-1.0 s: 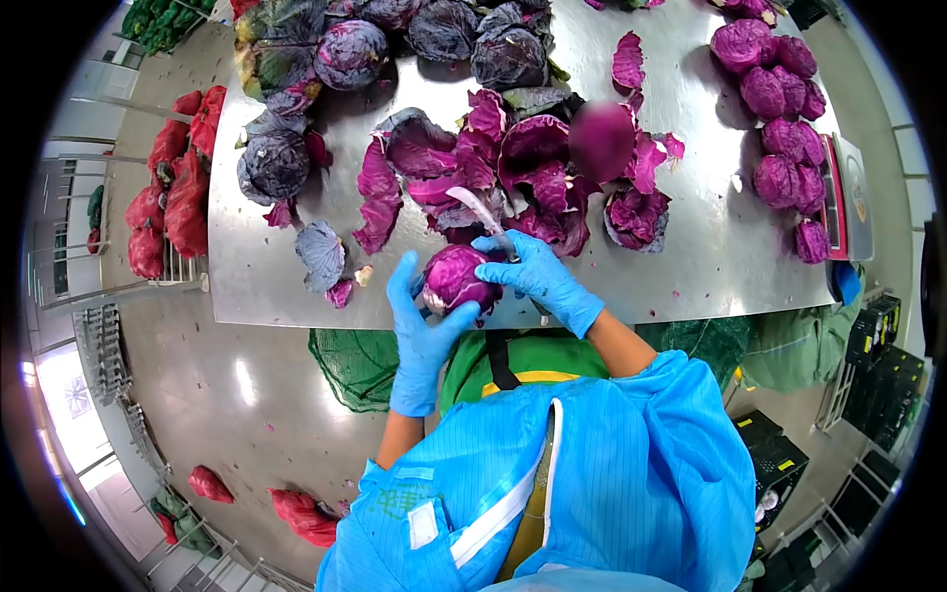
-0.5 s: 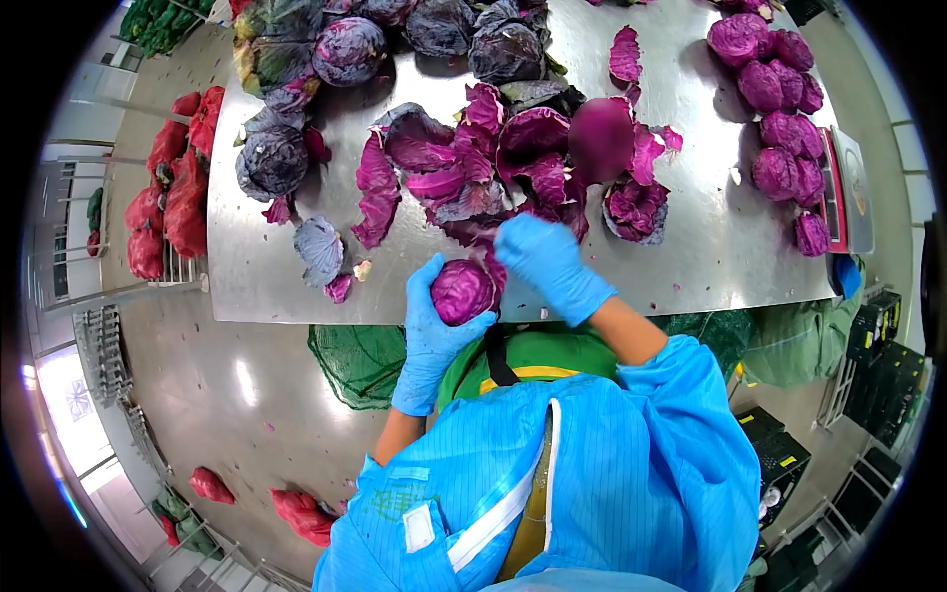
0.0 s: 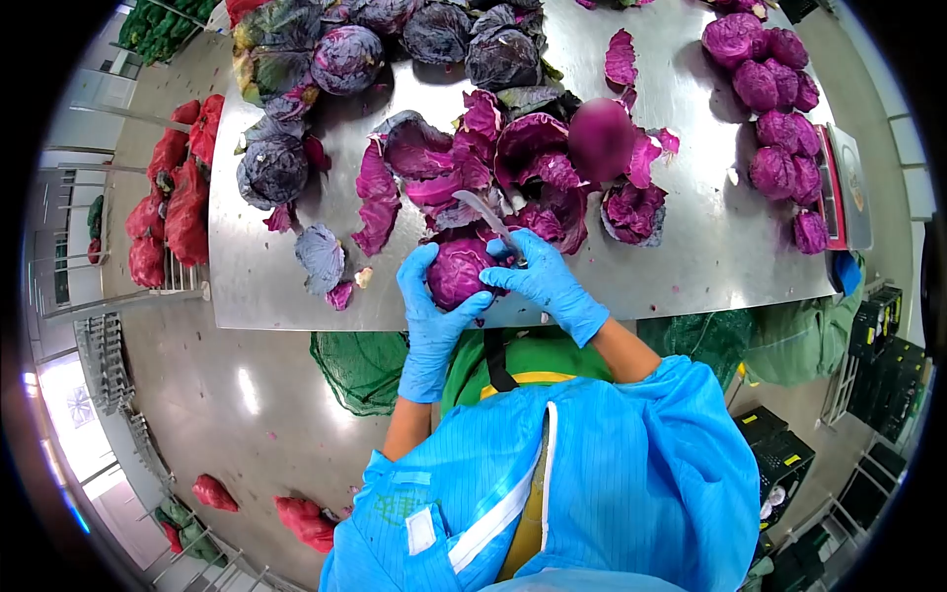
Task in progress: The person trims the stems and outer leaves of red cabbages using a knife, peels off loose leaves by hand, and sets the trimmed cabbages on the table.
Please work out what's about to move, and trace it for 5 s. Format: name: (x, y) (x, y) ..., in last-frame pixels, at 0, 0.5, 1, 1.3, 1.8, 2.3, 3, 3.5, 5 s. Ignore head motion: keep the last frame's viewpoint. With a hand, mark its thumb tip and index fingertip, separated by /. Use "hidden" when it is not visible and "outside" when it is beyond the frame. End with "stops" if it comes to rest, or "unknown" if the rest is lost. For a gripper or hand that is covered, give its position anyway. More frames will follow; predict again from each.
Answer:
peeled red cabbage head: (460, 274) (475, 273) (462, 287) (469, 285) (472, 281) (447, 293) (477, 275) (480, 266) (437, 291)
curved steel knife: (493, 223) (471, 270) (484, 262) (473, 245) (497, 245) (520, 245) (505, 210) (496, 214) (513, 206)
left hand: (486, 299)/(424, 246) (500, 307)/(455, 244) (489, 309)/(427, 263) (493, 310)/(440, 260) (495, 307)/(446, 260) (464, 316)/(402, 276) (516, 322)/(435, 234) (506, 296)/(454, 228) (387, 286)/(453, 254)
right hand: (481, 275)/(494, 251) (491, 283)/(503, 270) (476, 296)/(491, 259) (482, 291)/(498, 261) (488, 287)/(502, 272) (542, 266)/(551, 260) (488, 256)/(491, 225) (497, 250)/(488, 225) (518, 246)/(508, 224)

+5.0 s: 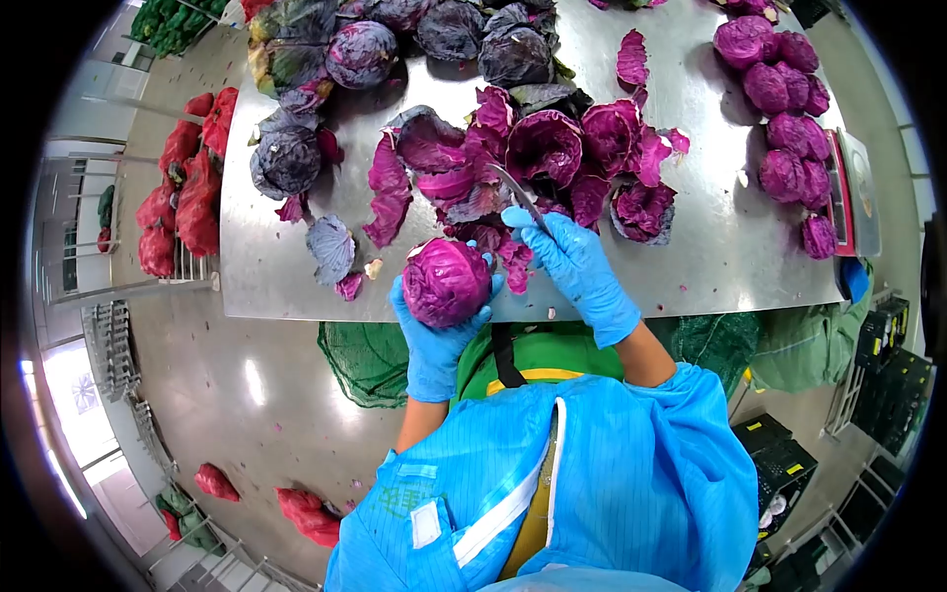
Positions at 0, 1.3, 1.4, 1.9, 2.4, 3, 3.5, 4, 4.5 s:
peeled red cabbage head: (445, 283) (489, 334) (495, 340) (495, 325) (494, 308) (491, 304) (484, 304) (474, 279) (487, 275)
curved steel knife: (522, 200) (489, 267) (499, 248) (506, 252) (495, 213) (490, 201) (542, 159) (489, 278) hidden
left hand: (396, 276)/(462, 247) (442, 281)/(518, 281) (455, 285)/(532, 294) (509, 277)/(534, 283) (503, 291)/(508, 279) (521, 305)/(521, 279) (442, 275)/(473, 259) (490, 288)/(442, 255) (510, 299)/(458, 250)
right hand: (526, 238)/(517, 217) (499, 300)/(484, 276) (501, 289)/(489, 276) (513, 292)/(486, 264) (499, 250)/(493, 252) (495, 238)/(498, 250) (536, 187)/(536, 196) (529, 278)/(514, 249) (505, 256)/(508, 250)

